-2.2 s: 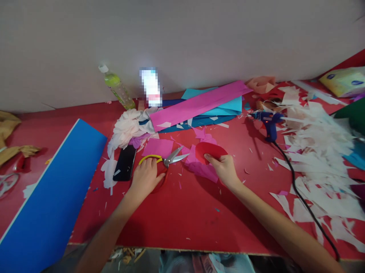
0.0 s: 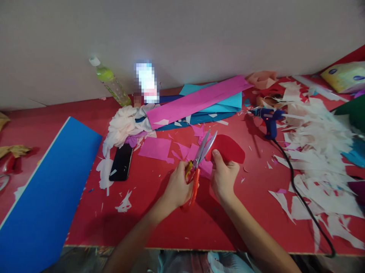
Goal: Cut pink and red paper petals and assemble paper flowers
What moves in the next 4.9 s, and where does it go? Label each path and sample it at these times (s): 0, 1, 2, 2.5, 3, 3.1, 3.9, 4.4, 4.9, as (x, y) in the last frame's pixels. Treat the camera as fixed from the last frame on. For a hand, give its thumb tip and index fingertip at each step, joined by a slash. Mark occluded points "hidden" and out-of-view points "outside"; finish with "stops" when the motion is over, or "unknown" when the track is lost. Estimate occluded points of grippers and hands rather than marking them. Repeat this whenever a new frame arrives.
scissors with yellow and red handles: (196, 165) (181, 160) (188, 165) (188, 165) (188, 165) (187, 165) (181, 160) stops
red paper petal: (227, 149) (223, 150) (221, 153) (220, 152) (219, 152) (218, 152) (213, 152) (210, 155) (210, 154)
left hand: (196, 179)/(191, 171) (178, 175)/(183, 164) (181, 174)/(184, 170) (179, 174)/(182, 170) (179, 174)/(183, 170) (180, 173)/(182, 170) (172, 171)/(179, 161) (175, 169)/(179, 164) (175, 168)/(178, 164)
right hand: (215, 151)/(216, 159) (214, 153)/(213, 154) (209, 155)/(209, 157) (209, 155)/(210, 162) (208, 155)/(213, 167) (207, 155)/(212, 167) (203, 156)/(210, 167) (200, 158)/(207, 168) (201, 157)/(205, 164)

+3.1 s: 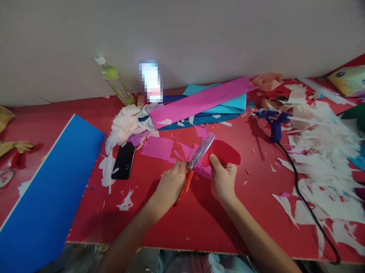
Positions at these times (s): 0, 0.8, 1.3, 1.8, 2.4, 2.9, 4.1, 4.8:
scissors with yellow and red handles: (190, 165) (184, 160) (185, 161) (186, 160) (184, 155) (182, 151) (190, 157) (191, 158)
red paper petal: (222, 153) (216, 153) (214, 156) (214, 155) (214, 153) (208, 154) (205, 168) (205, 169)
left hand: (182, 174)/(185, 171) (175, 171)/(182, 161) (177, 169)/(181, 164) (178, 168)/(181, 164) unknown
right hand: (211, 156)/(216, 168) (207, 156)/(214, 168) (204, 159)/(211, 169) (204, 158)/(208, 165) (206, 156)/(211, 166) (201, 158)/(205, 169) (200, 164)/(191, 153) (201, 170)/(197, 167)

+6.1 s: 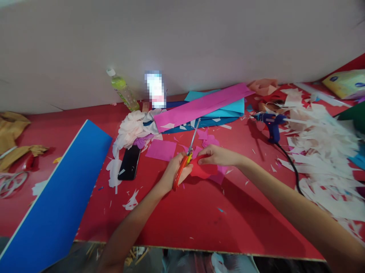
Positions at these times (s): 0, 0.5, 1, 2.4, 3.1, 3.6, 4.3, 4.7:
scissors with yellow and red handles: (188, 155) (185, 155) hidden (189, 159) (182, 161) (186, 161) (185, 163) (185, 164)
red paper petal: (203, 168) (203, 166) (211, 147) (211, 151) (210, 151) (210, 156) stops
right hand: (198, 162)/(206, 166) (199, 160)/(203, 165) (213, 140)/(210, 144) (212, 145)/(209, 145) (212, 145)/(210, 148) (210, 148)/(205, 149) stops

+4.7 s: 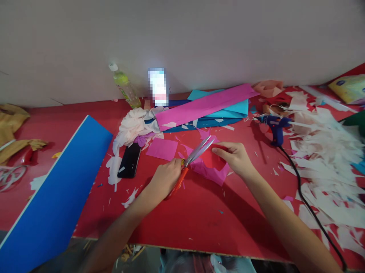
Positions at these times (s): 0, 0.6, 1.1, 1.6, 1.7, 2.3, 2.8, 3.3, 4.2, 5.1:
scissors with yellow and red handles: (186, 164) (186, 164) (186, 164) (186, 164) (185, 165) (171, 159) (166, 158) stops
red paper petal: (212, 158) (211, 158) (212, 157) (212, 158) (212, 158) (210, 160) (207, 169) (194, 179) (166, 142) (166, 142)
pink paper petal: (213, 174) (213, 174) (213, 174) (213, 174) (213, 174) (213, 174) (213, 174) (213, 174) (213, 174) (219, 194)
left hand: (177, 171)/(181, 168) (176, 171)/(180, 168) (176, 172)/(180, 170) (176, 172)/(180, 171) (176, 173)/(180, 171) (170, 164)/(166, 164) (165, 163)/(160, 160) (190, 171)/(190, 173) (160, 151)/(156, 139) (207, 176)/(212, 176)
right hand: (213, 149)/(208, 151) (212, 149)/(209, 152) (212, 149)/(209, 152) (211, 150)/(209, 154) (211, 150)/(209, 154) (208, 153)/(211, 160) (205, 161)/(212, 169) (194, 171)/(196, 176) (222, 155)/(221, 160) (218, 183)/(223, 189)

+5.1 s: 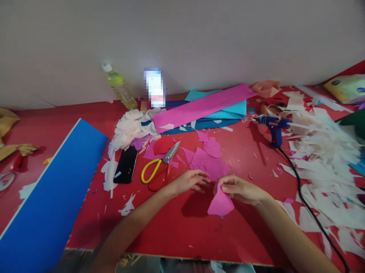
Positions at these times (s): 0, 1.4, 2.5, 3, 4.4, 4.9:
pink paper petal: (220, 202) (200, 186) (198, 192) (196, 193) (197, 189) (198, 188)
left hand: (207, 179)/(212, 179) (193, 193)/(193, 190) (190, 182)/(188, 182) stops
right hand: (219, 188)/(223, 194) (210, 190)/(205, 185) (204, 179)/(203, 181) (196, 179)/(196, 181) (199, 181)/(196, 180) (200, 178)/(198, 179)

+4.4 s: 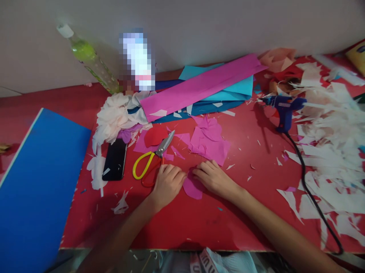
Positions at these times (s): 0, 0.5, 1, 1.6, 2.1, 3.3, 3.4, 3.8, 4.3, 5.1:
pink paper petal: (193, 186) (194, 185) (195, 183) stops
right hand: (196, 175)/(192, 173) (196, 172)/(195, 172) (198, 170)/(196, 170) (200, 170)/(198, 168) (202, 170)/(201, 170) (200, 173)/(198, 173) (201, 172)/(200, 172) (204, 170)/(202, 171) (199, 169)/(195, 168) (199, 169)/(196, 169)

